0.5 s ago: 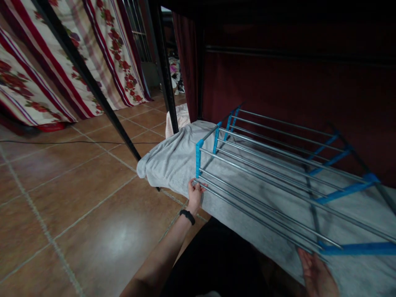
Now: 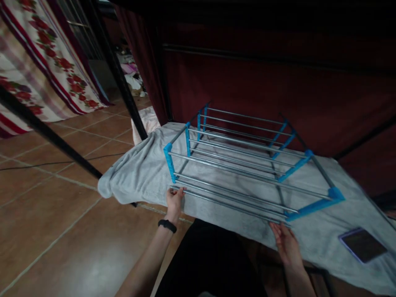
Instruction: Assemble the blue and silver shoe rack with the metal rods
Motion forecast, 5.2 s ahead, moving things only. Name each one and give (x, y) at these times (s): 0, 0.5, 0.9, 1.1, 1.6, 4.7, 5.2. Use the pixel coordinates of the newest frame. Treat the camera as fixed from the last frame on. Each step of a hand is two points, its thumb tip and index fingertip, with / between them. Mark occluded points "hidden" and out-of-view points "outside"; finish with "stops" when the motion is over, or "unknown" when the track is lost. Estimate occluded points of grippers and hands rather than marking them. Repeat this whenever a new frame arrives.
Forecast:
silver metal rod: (228, 206) (222, 201) (220, 200) (221, 201) (221, 201) (236, 212) (238, 213)
left hand: (185, 187)/(177, 189) (196, 193)/(191, 194) (198, 194)/(192, 194) (197, 195)/(191, 195) (197, 194)/(193, 195) (180, 198)/(187, 189) (180, 198)/(185, 189)

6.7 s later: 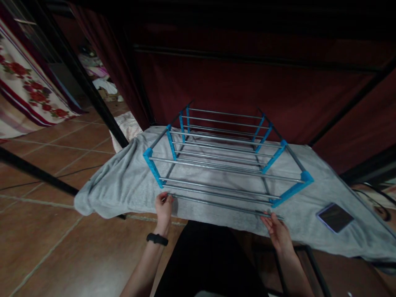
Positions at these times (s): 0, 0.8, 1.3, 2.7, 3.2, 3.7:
silver metal rod: (222, 205) (213, 202) stops
left hand: (171, 195)/(166, 194) (186, 200)/(187, 197) (188, 199)/(185, 198) unknown

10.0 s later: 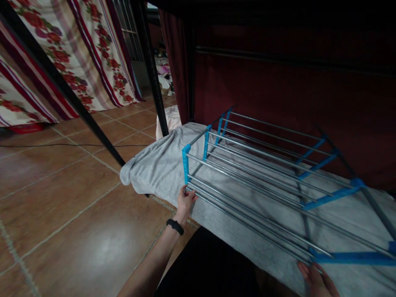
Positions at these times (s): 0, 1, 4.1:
silver metal rod: (244, 226) (243, 223) (236, 216)

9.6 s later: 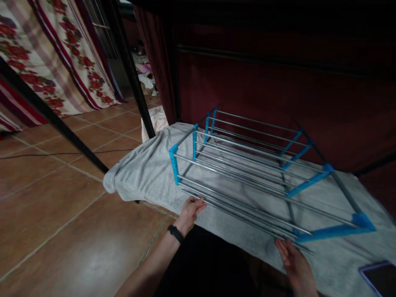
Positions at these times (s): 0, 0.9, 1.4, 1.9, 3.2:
silver metal rod: (240, 219) (240, 217) (239, 216) (234, 213) (241, 221)
left hand: (205, 199)/(200, 200) (201, 197)/(198, 200) (203, 199)/(198, 201) (193, 195)/(198, 197) (206, 199)/(200, 203)
right hand: (286, 241)/(287, 240) (289, 242)/(287, 243) (286, 240)/(288, 243) (300, 240)/(293, 245) (295, 249)/(292, 248)

